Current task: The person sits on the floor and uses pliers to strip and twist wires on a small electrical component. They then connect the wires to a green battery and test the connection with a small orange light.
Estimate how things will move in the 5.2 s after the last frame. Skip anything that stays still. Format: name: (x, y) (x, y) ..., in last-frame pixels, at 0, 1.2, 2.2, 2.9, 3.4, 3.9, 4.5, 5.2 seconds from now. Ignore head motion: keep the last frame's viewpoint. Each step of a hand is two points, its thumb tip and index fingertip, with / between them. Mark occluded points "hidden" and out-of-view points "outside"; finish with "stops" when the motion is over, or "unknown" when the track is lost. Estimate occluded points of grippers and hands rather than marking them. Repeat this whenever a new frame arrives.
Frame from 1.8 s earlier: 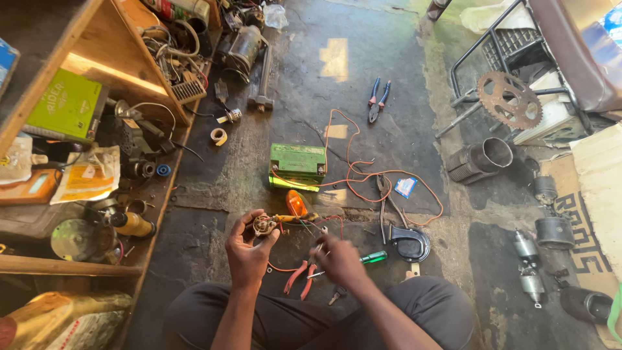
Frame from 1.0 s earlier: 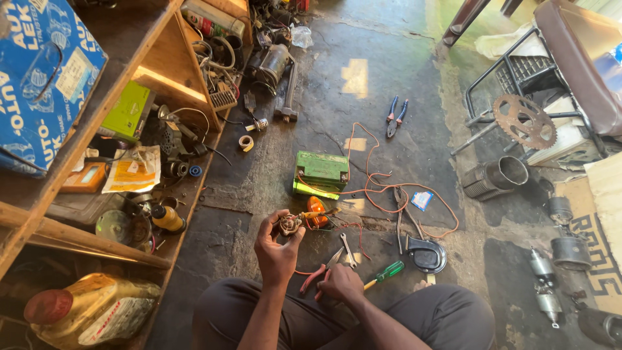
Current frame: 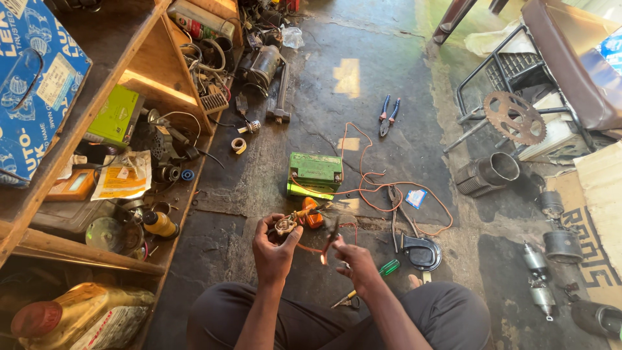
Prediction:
small round electrical switch with wires: (285, 227) (289, 238) (295, 239) (293, 239) (296, 241) (294, 240) (293, 241) (292, 236)
red-handled needle-nose pliers: (331, 243) (340, 280) (345, 278) (346, 277) (344, 279) (345, 279) (347, 278) (360, 270)
left hand: (298, 227)/(284, 215) (306, 236)/(288, 237) (312, 238)/(294, 241) (309, 236)/(291, 240) (314, 237)/(295, 243) (313, 237)/(295, 241) (310, 238)/(294, 241) (303, 233)/(293, 225)
right hand: (338, 244)/(334, 248) (352, 278)/(341, 299) (357, 277)/(350, 298) (359, 274)/(349, 291) (357, 280)/(348, 300) (358, 278)/(351, 299) (358, 276)/(349, 292) (367, 272)/(352, 276)

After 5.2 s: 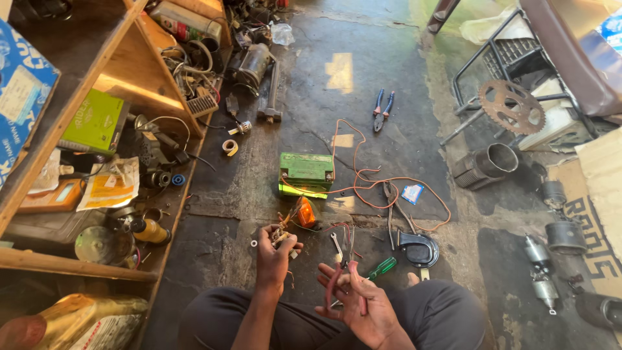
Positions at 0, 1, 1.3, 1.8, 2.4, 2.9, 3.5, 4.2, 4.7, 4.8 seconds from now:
small round electrical switch with wires: (281, 239) (310, 258) (336, 277) (322, 268) (276, 252) (285, 255) (287, 257) (290, 261) (295, 266) (294, 268)
red-handled needle-nose pliers: (347, 273) (368, 223) (360, 232) (357, 231) (319, 258) (319, 254) (320, 255) (321, 255) (332, 244) (334, 240)
left hand: (292, 236)/(282, 228) (331, 257)/(310, 245) (335, 266)/(337, 246) (327, 255)/(326, 252) (291, 236)/(287, 234) (303, 244)/(298, 245) (303, 246)/(300, 247) stops
right hand: (356, 274)/(341, 279) (348, 242)/(348, 234) (340, 255)/(342, 249) (339, 252)/(340, 246) (329, 294)/(308, 269) (322, 283)/(308, 269) (320, 282)/(310, 275) (338, 283)/(321, 278) (328, 261)/(324, 268) (339, 265)/(323, 250)

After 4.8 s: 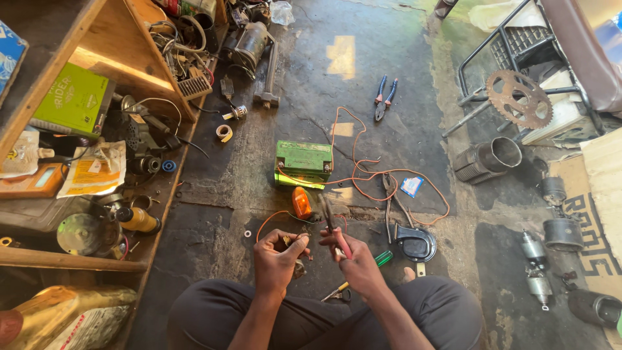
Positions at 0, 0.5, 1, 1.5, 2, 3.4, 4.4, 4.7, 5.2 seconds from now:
small round electrical switch with wires: (293, 260) (284, 246) (288, 249) (292, 255) (293, 256) (298, 256) (293, 258) (306, 262) (332, 243)
red-handled needle-nose pliers: (334, 231) (320, 248) (318, 251) (321, 248) (320, 249) (320, 255) (336, 236) (334, 241) (354, 233)
left hand: (305, 238)/(302, 239) (297, 241)/(295, 237) (300, 242)/(298, 241) (303, 243)/(303, 236) (304, 245)/(303, 238) (304, 251)/(307, 240) (250, 224)/(258, 224) (261, 223)/(272, 221) (306, 237)/(284, 205)
right hand: (338, 258)/(322, 241) (345, 276)/(317, 259) (336, 281)/(311, 263) (338, 276)/(317, 266) (337, 272)/(321, 270) (311, 262)/(318, 276) (329, 260)/(322, 244) (320, 266)/(313, 249) (353, 239)/(345, 236)

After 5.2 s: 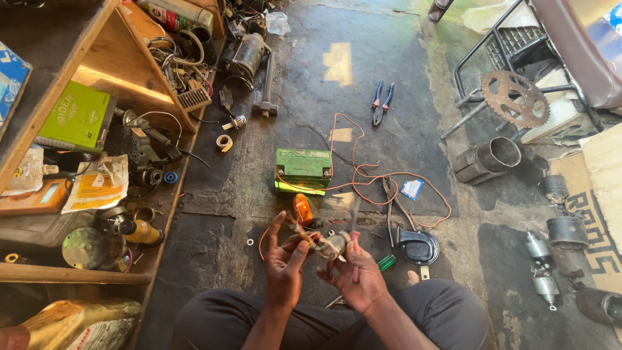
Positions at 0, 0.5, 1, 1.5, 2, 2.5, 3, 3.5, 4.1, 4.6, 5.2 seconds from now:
small round electrical switch with wires: (331, 247) (321, 255) (271, 252) (282, 254) (288, 254) (289, 253) (291, 254) (291, 254) (300, 264) (311, 287) (308, 273)
red-handled needle-nose pliers: (354, 236) (339, 243) (319, 253) (315, 260) (324, 252) (321, 256) (321, 256) (325, 252) (349, 239) (341, 241) (356, 243)
left hand: (305, 242)/(283, 211) (313, 248)/(315, 243) (282, 234)/(277, 226) (292, 238)/(287, 223) (300, 242)/(292, 223) (302, 244)/(294, 223) (303, 244)/(294, 223) (307, 244)/(300, 219) (309, 251)/(288, 216) (329, 282)/(304, 223) (306, 241)/(312, 243)
right hand: (352, 242)/(345, 240) (334, 252)/(327, 246) (328, 271)/(317, 259) (312, 290)/(296, 266) (330, 285)/(310, 256) (334, 289)/(313, 267) (334, 282)/(322, 283) (328, 277)/(328, 280) (337, 267)/(335, 258) (322, 269)/(320, 254) (335, 255)/(338, 251)

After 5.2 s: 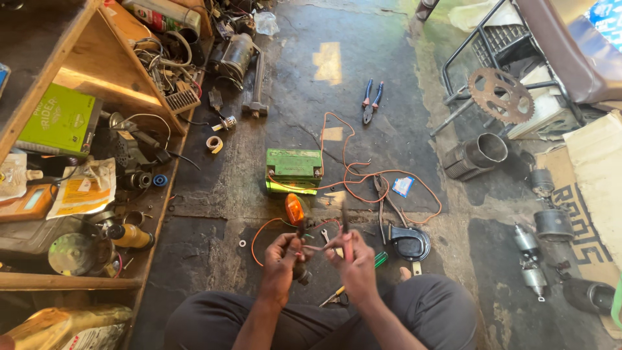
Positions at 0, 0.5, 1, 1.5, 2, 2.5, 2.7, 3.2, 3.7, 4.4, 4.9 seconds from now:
small round electrical switch with wires: (299, 270) (289, 274) (292, 276) (292, 265) (303, 272) (281, 241) (269, 240) (278, 245) (282, 254) (289, 257) (285, 246)
red-handled needle-nose pliers: (346, 238) (337, 241) (330, 239) (347, 238) (358, 227) (341, 235) (321, 253) (323, 253) (322, 260) (325, 271) (322, 262)
left hand: (296, 239)/(302, 240) (292, 243)/(299, 251) (298, 244)/(302, 251) (286, 258)/(293, 227) (299, 242)/(308, 246) (283, 243)/(276, 221) (269, 246)/(268, 225) (288, 255)/(279, 232) (289, 271)/(276, 245) (284, 268)/(284, 245) (283, 255)/(277, 234)
right hand: (326, 252)/(328, 247) (316, 263)/(317, 245) (325, 254)/(323, 247) (334, 249)/(332, 248) (344, 242)/(342, 243) (325, 249)/(324, 244) (311, 269)/(313, 263) (336, 271)/(321, 255) (327, 268)/(323, 246) (328, 279)/(329, 268) (331, 271)/(336, 258)

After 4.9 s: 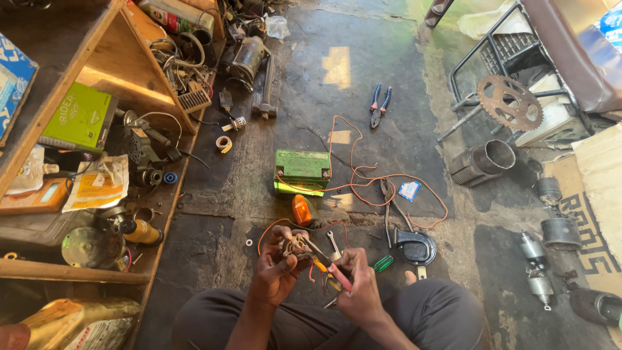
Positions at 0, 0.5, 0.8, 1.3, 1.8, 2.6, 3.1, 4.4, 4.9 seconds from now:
small round electrical switch with wires: (294, 248) (298, 248) (297, 249) (295, 245) (288, 243) (274, 230) (276, 234) (251, 228) (281, 240)
red-handled needle-nose pliers: (329, 265) (330, 266) (327, 266) (343, 249) (357, 243) (315, 279) (311, 279) (314, 291) (351, 251)
left hand: (293, 256)/(287, 235) (303, 258)/(296, 240) (294, 253)/(293, 235) (290, 251)/(288, 233) (299, 245)/(285, 231) (283, 241)/(265, 230) (284, 244)/(267, 232) (253, 227)/(238, 224) (292, 232)/(284, 229)
right hand: (339, 275)/(344, 261) (323, 279)/(322, 272) (321, 272)/(330, 272) (328, 262)/(332, 261) (345, 255)/(354, 241) (332, 317)/(312, 299) (324, 310)/(314, 295) (329, 325)/(320, 310) (345, 266)/(335, 256)

